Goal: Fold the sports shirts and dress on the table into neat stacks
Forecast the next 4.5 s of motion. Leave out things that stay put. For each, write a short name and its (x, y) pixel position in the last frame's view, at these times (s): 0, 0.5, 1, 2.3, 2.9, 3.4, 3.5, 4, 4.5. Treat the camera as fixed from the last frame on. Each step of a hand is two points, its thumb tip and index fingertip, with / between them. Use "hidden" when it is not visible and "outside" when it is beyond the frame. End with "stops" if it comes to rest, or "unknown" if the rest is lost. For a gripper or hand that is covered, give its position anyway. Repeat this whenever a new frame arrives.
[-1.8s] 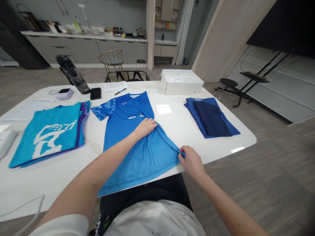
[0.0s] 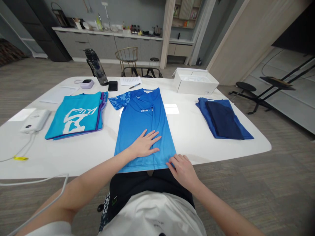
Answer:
blue gradient sports shirt: (145, 128) (144, 128) (147, 131) (145, 126) (146, 127) (145, 120) (147, 119) (152, 123) (152, 126)
left hand: (159, 150)/(162, 138) (152, 114)/(152, 108) (140, 96)/(138, 94) (127, 94)/(127, 94) (114, 96)/(113, 97) (135, 77)/(135, 80) (145, 76)/(145, 79) (152, 101)/(153, 99) (156, 105)/(155, 106)
right hand: (168, 163)/(170, 165) (164, 127)/(167, 132) (158, 93)/(158, 91) (156, 89)/(156, 89) (132, 91)/(131, 91) (140, 84)/(139, 84) (145, 84)/(143, 84) (158, 93)/(161, 96) (158, 98)/(161, 99)

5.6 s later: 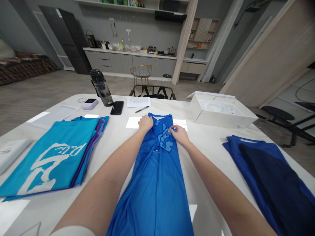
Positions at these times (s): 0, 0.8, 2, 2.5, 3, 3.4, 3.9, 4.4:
blue gradient sports shirt: (157, 170) (156, 167) (156, 165) (156, 172) (156, 176) (152, 180) (155, 186) (155, 191)
left hand: (150, 118)/(148, 118) (143, 121)/(143, 123) (155, 123)/(156, 118) (158, 138)/(157, 131) (154, 137)/(156, 133) (141, 160)/(142, 158) (133, 193)/(133, 190) (128, 222)/(128, 217)
right hand: (170, 129)/(171, 128) (170, 128)/(169, 126) (168, 127)/(169, 123) (168, 127)/(170, 124) (156, 154)/(158, 144) (156, 154)/(158, 143) (146, 165)/(139, 160) (146, 173)/(143, 172)

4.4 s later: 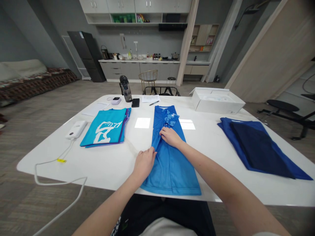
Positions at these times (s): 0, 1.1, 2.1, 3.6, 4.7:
blue gradient sports shirt: (168, 143) (170, 141) (170, 141) (171, 143) (169, 131)
left hand: (155, 153)/(154, 154) (165, 180)/(167, 176) (159, 176)/(167, 180) (155, 185)/(159, 190) (165, 134)/(162, 134)
right hand: (162, 136)/(160, 136) (166, 160)/(163, 159) (177, 169)/(168, 170) (199, 182)/(194, 186) (182, 135)/(183, 137)

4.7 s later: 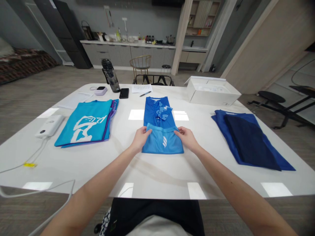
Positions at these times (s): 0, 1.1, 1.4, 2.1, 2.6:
blue gradient sports shirt: (160, 127) (159, 112) stops
left hand: (155, 130)/(152, 130) (150, 95)/(150, 96) (147, 96)/(148, 96) (155, 100)/(153, 97) (158, 105)/(158, 103)
right hand: (174, 131)/(176, 133) (166, 94)/(167, 97) (168, 96)/(168, 97) (160, 100)/(164, 97) (159, 105)/(159, 102)

